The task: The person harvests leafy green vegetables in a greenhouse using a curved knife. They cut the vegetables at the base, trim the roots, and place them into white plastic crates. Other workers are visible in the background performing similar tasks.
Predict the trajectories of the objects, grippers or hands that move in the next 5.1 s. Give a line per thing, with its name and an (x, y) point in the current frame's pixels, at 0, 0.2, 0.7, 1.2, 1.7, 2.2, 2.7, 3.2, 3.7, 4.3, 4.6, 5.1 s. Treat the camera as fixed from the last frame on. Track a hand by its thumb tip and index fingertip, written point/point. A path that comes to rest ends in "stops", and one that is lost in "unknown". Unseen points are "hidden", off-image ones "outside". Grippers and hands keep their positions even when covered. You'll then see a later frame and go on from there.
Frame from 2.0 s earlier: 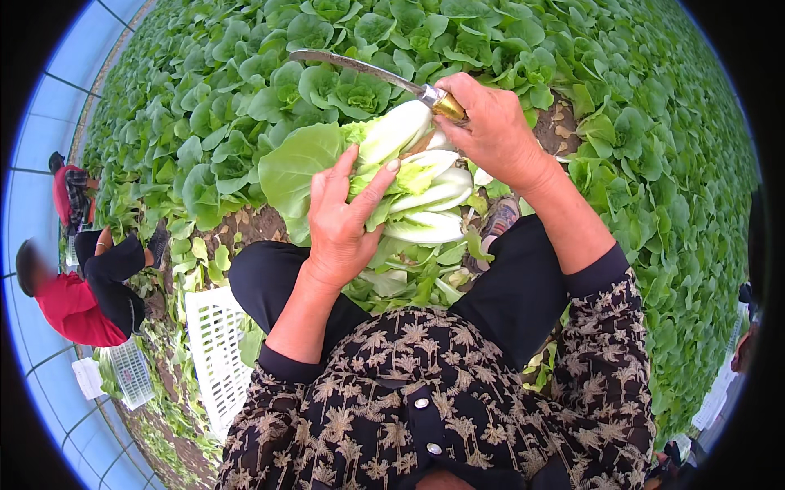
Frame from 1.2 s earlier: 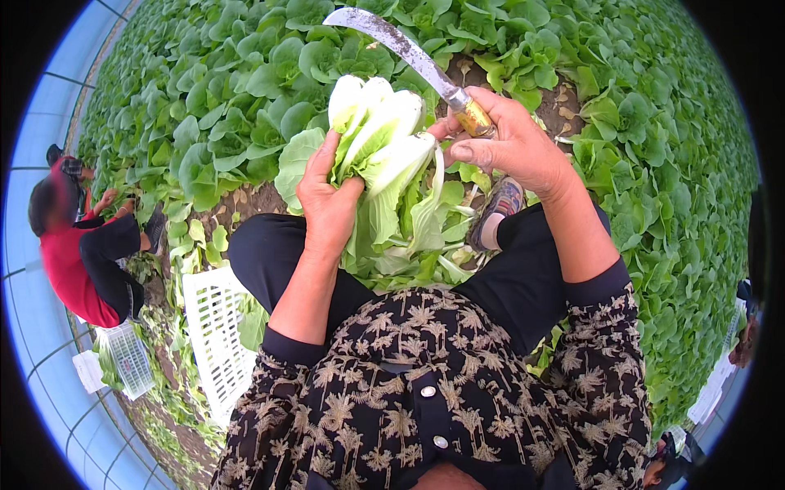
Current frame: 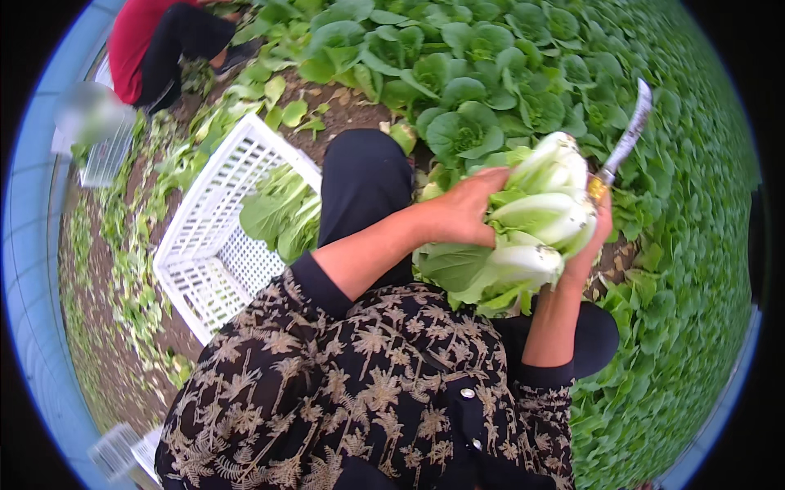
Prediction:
curved knife with yellow handle: (623, 147) (626, 98) (629, 20) (576, 131) (591, 159) (574, 158) (629, 214) (549, 216) (538, 217) (541, 211) (527, 213) (522, 214)
bunch of bok choy: (521, 227) (518, 210) (250, 118) (285, 195) (279, 184) (288, 196) hidden hidden hidden hidden hidden hidden
bunch of bok choy: (466, 132) (466, 132) (466, 132) (466, 132) (466, 132) (466, 132) (466, 132) (466, 132) (489, 166) (460, 175) (458, 179) (460, 182)
left hand: (497, 236)/(519, 181) (492, 218)/(522, 151) (205, 98)/(183, 21) (282, 202)/(270, 176) (283, 200)/(267, 163) (304, 189)/(292, 170) (245, 170)/(239, 150) (544, 184)/(560, 189) (525, 214)/(551, 195) (503, 190)/(518, 172) (500, 190)/(511, 171) (497, 192)/(506, 173)
right hand: (578, 180)/(576, 174) (591, 153)/(596, 140) (602, 58)/(612, 50) (566, 174)/(574, 168) (578, 197)/(587, 191) (564, 194)/(572, 188) (610, 246)/(618, 242) (538, 235)/(553, 221) (530, 235)/(542, 220) (531, 236)/(548, 216) (522, 236)/(530, 218) (516, 235)/(524, 217)

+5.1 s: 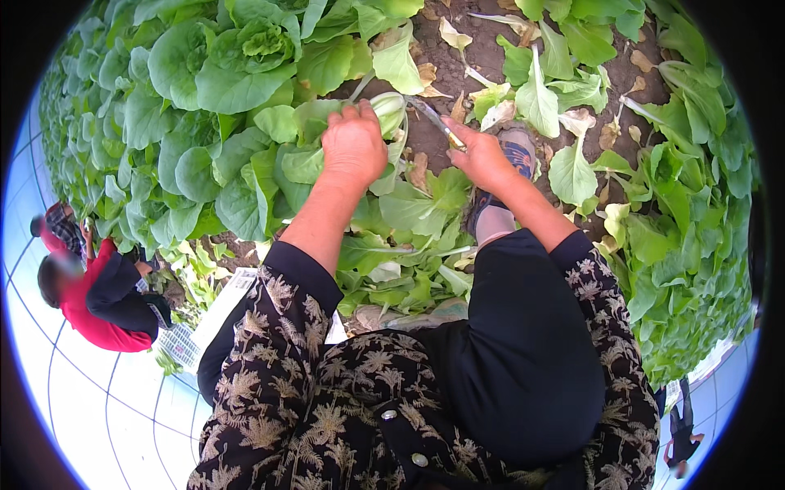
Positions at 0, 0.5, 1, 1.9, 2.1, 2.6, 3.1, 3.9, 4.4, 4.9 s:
curved knife with yellow handle: (434, 119) (424, 143) (455, 89) (389, 108) (384, 112) (375, 114) (377, 126) (436, 174) (474, 52) (429, 30)
bunch of bok choy: (350, 135) (335, 124) (395, 165) (313, 140) (313, 142) (314, 143) (307, 164) (360, 105) (323, 47) (326, 54)
left hand: (371, 140)/(359, 102) (358, 138)/(344, 100) (414, 198)/(400, 142) (333, 153)/(333, 135) (329, 149)/(332, 131) (331, 152)/(333, 135) (330, 175)/(332, 151) (405, 112)/(415, 86) (366, 46)/(366, 36) (364, 47)/(363, 37)
right hand: (449, 154)/(442, 118) (451, 175)/(436, 143) (470, 171)/(468, 114) (417, 138)/(393, 103) (410, 142)/(389, 108) (398, 143)/(379, 110) (405, 158)/(381, 123) (485, 190)/(451, 170) (487, 102)/(487, 59) (456, 71)/(436, 37)

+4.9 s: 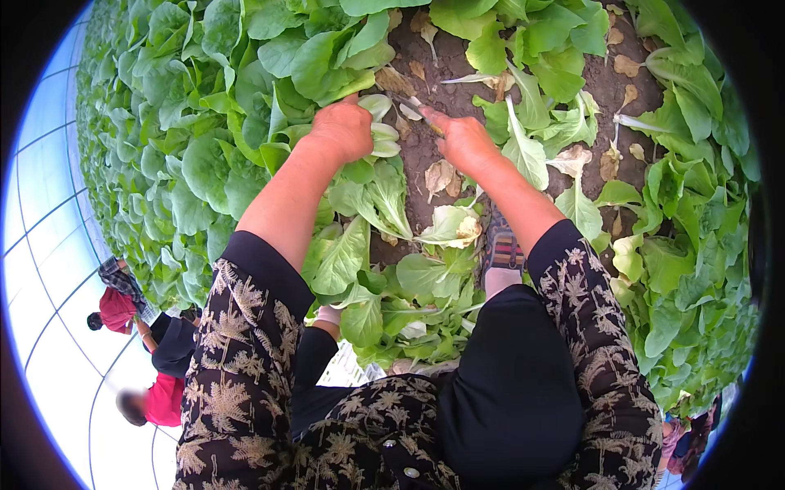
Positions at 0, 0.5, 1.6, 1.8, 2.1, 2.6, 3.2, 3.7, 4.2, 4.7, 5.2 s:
curved knife with yellow handle: (415, 105) (430, 140) (407, 75) (405, 74) (404, 80) (403, 102) (441, 71) (367, 113) (260, 185) (224, 295) (197, 372)
bunch of bok choy: (340, 135) (339, 146) (318, 94) (318, 96) (322, 98) (321, 103) (396, 218) (378, 252) (363, 304) (347, 317) (349, 375)
left hand: (360, 138)/(359, 126) (350, 161)/(355, 141) (332, 109)/(349, 85) (334, 107)/(348, 86) (335, 117)/(348, 98) (334, 123)/(346, 107) (365, 244)/(395, 176) (332, 260)/(353, 210) (319, 279)/(336, 242) (304, 301)/(321, 259) (301, 367)/(314, 323)
right hand: (448, 140)/(423, 110) (453, 170)/(434, 135) (426, 113)/(418, 78) (427, 109)/(415, 74) (436, 116)/(416, 85) (429, 139)/(417, 105) (454, 147)/(442, 106) (391, 192)/(388, 159) (308, 264)/(319, 221) (300, 326)/(280, 302) (303, 423)/(252, 386)

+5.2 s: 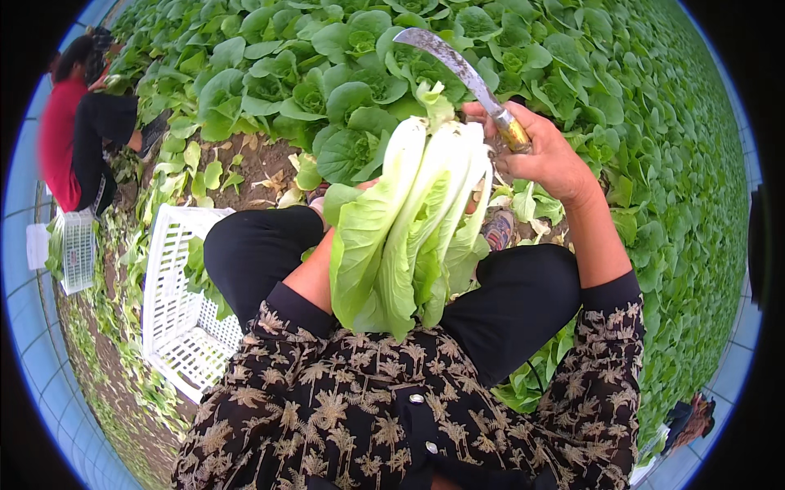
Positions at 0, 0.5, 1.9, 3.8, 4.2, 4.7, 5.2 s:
curved knife with yellow handle: (473, 82) (452, 90) (336, 70) (502, 141) (488, 136) (474, 132) (472, 118)
bunch of bok choy: (411, 220) (369, 228) (181, 303) hidden hidden hidden hidden
bunch of bok choy: hidden hidden hidden (467, 77) (467, 77) (454, 87) (459, 85)
left hand: (400, 177)/(425, 165) (362, 187)/(398, 165) (140, 302)/(140, 278) (285, 102)/(302, 78) (482, 125)/(486, 126) (439, 96)/(453, 83) (450, 115)/(461, 111)
right hand: (504, 165)/(482, 124) (475, 154)/(478, 127) (357, 134)/(363, 124) (489, 169)/(499, 160) (470, 150)/(479, 130) (472, 157)/(480, 134) (482, 150)/(476, 125)

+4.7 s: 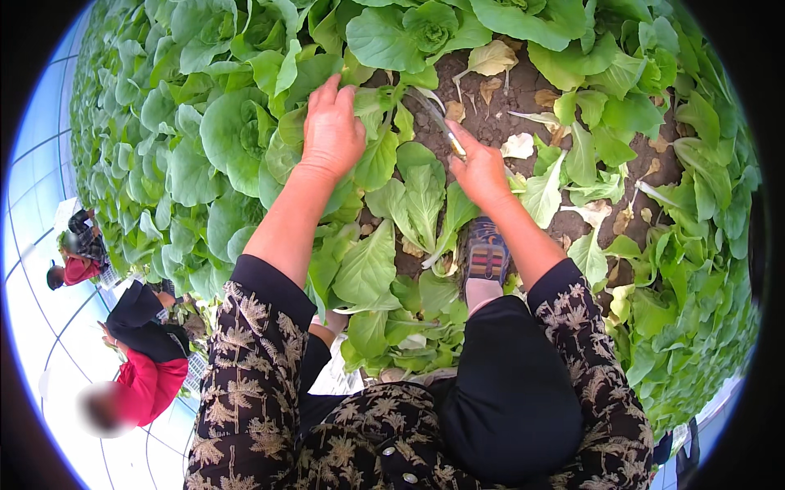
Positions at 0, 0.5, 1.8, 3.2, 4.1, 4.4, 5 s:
curved knife with yellow handle: (438, 120) (421, 104) (421, 114) (511, 109) (507, 136) (548, 120) (487, 77)
bunch of bok choy: (343, 116) (343, 117) (341, 127) (434, 243) (419, 201) (473, 126) (378, 59)
left hand: (349, 119)/(354, 83) (380, 140)/(393, 120) (368, 125)/(367, 108) (415, 232)/(437, 203) (418, 222)/(426, 196) (480, 146)/(487, 134) (395, 72)/(404, 64)
right hand: (455, 160)/(448, 120) (464, 143)/(434, 113) (443, 147)/(428, 117) (503, 177)/(504, 151) (528, 193)/(533, 170) (536, 165)/(559, 145) (492, 123)/(501, 88)

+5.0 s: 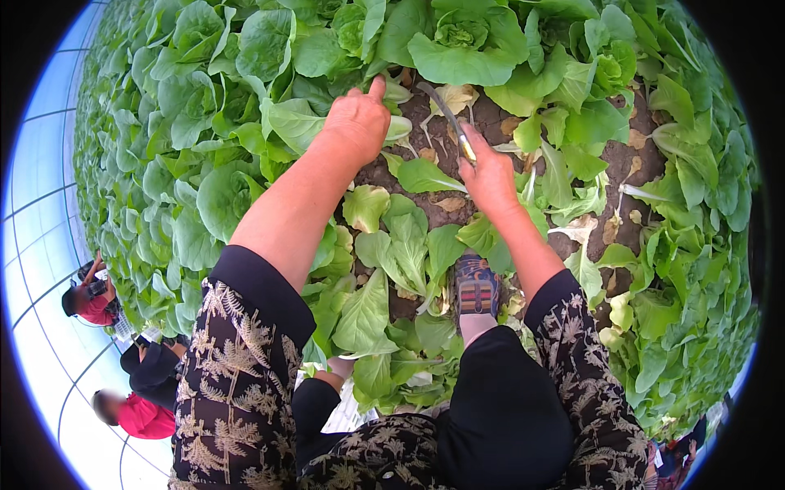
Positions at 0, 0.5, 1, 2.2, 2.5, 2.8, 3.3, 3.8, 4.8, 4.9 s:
curved knife with yellow handle: (450, 118) (433, 116) (429, 121) (425, 147) (429, 131) (418, 163) (368, 183) (366, 183) (392, 231) (397, 209)
bunch of bok choy: (341, 125) (351, 138) (348, 143) (394, 257) (402, 261) (359, 251) (309, 230) (301, 244) (293, 247) (294, 248)
left hand: (362, 130)/(371, 120) (363, 144)/(372, 134) (359, 153)/(370, 142) (393, 282)/(381, 219) (406, 283)/(401, 233) (371, 260)/(368, 239) (324, 223)/(323, 217) (315, 242)/(318, 233) (307, 248)/(312, 234) (307, 250)/(315, 232)
right hand: (462, 162)/(464, 127) (448, 154)/(443, 119) (448, 153)/(436, 121) (445, 216)/(446, 188) (440, 217)/(436, 185) (440, 216)/(449, 189) (392, 215)/(380, 181) (390, 208)/(373, 182) (399, 240)/(384, 213) (403, 227)/(390, 196)

